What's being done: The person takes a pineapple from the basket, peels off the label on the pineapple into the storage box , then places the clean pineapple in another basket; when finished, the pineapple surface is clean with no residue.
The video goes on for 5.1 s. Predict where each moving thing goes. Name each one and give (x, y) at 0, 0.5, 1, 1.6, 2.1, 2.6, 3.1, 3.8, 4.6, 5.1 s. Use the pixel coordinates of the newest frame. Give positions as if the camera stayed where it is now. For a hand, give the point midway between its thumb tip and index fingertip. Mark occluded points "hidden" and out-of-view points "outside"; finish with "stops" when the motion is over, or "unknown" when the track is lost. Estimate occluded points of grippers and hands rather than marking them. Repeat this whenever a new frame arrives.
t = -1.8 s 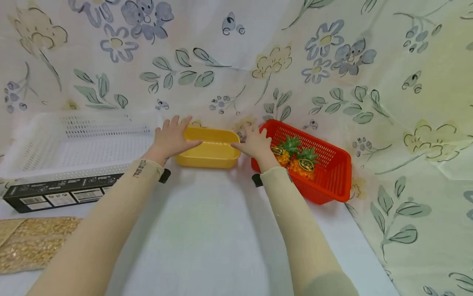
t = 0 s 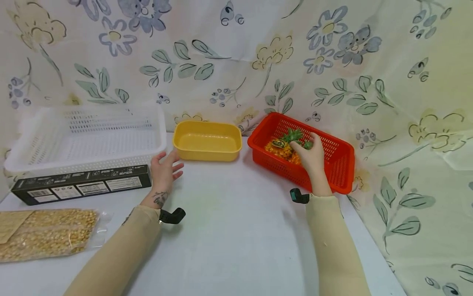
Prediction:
orange pineapple: (299, 155) (299, 155) (299, 155) (299, 155) (304, 156) (304, 156) (306, 155) (311, 139) (242, 144) (231, 185)
oval sticker label: (308, 156) (308, 156) (308, 156) (308, 156) (307, 156) hidden hidden hidden (250, 139) (236, 179)
right hand: (303, 136) (314, 137) (319, 138) (314, 146) (308, 150) (306, 153) (308, 152) (310, 132) (242, 141) (230, 184)

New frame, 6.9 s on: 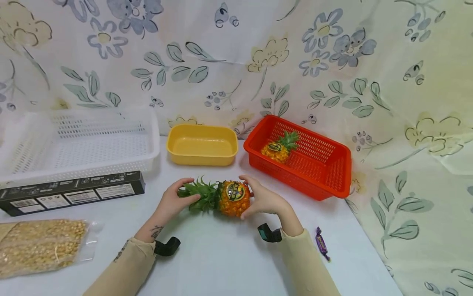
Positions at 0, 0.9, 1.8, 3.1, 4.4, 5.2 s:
orange pineapple: (225, 198) (218, 190) (209, 177) stops
oval sticker label: (235, 192) (228, 183) (219, 170) (219, 168) (223, 139) (225, 154)
left hand: (196, 188) (183, 184) (178, 175) stops
right hand: (239, 195) (232, 189) (223, 174) (217, 162) (226, 143) (236, 145)

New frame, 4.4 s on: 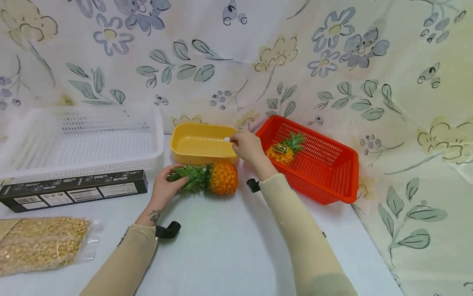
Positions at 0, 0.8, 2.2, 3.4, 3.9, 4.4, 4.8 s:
orange pineapple: (214, 178) (213, 178) (214, 179) (213, 177) (216, 186) (208, 197) (207, 195)
oval sticker label: (228, 140) (229, 155) stops
left hand: (183, 172) (184, 172) (183, 171) (231, 177) (229, 190) (213, 207) (210, 198)
right hand: (231, 143) (242, 146) (286, 170) stops

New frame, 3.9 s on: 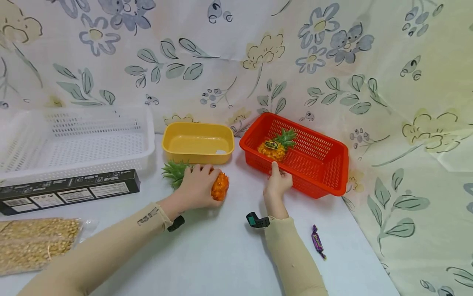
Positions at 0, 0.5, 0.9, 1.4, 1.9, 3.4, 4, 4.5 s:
orange pineapple: (206, 183) (198, 195) (197, 192) (196, 192) (197, 191) (173, 146) (126, 119) (126, 135)
left hand: (220, 187) (203, 204) (200, 195) (194, 188) (198, 189) (170, 149) (125, 114) (124, 121)

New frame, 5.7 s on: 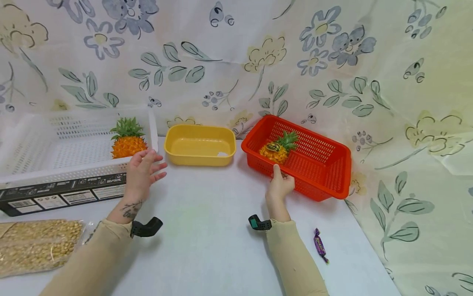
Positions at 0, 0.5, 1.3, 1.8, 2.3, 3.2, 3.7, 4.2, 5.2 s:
right hand: (279, 167) (278, 167) (279, 167) (260, 169) (258, 140) (295, 126) (278, 143) (267, 147) (275, 142)

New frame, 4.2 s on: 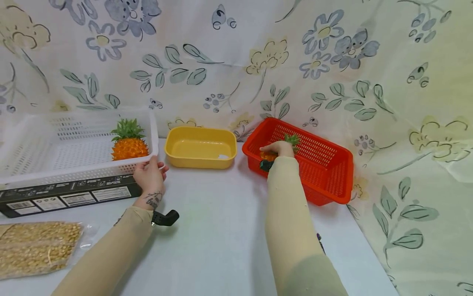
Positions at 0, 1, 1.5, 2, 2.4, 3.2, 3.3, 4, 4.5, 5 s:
yellow-orange pineapple: (273, 153) (273, 152) (276, 144) (263, 129) (237, 133) (215, 188) (215, 194) (218, 207) stops
left hand: (152, 157) (151, 157) (151, 157) (151, 157) (151, 157) (152, 157) (152, 158) (153, 158) (181, 168) (189, 193)
right hand: (269, 149) (277, 145) (279, 135) (262, 120) (239, 127) (218, 186) (218, 191) (222, 202) (221, 201) (226, 192)

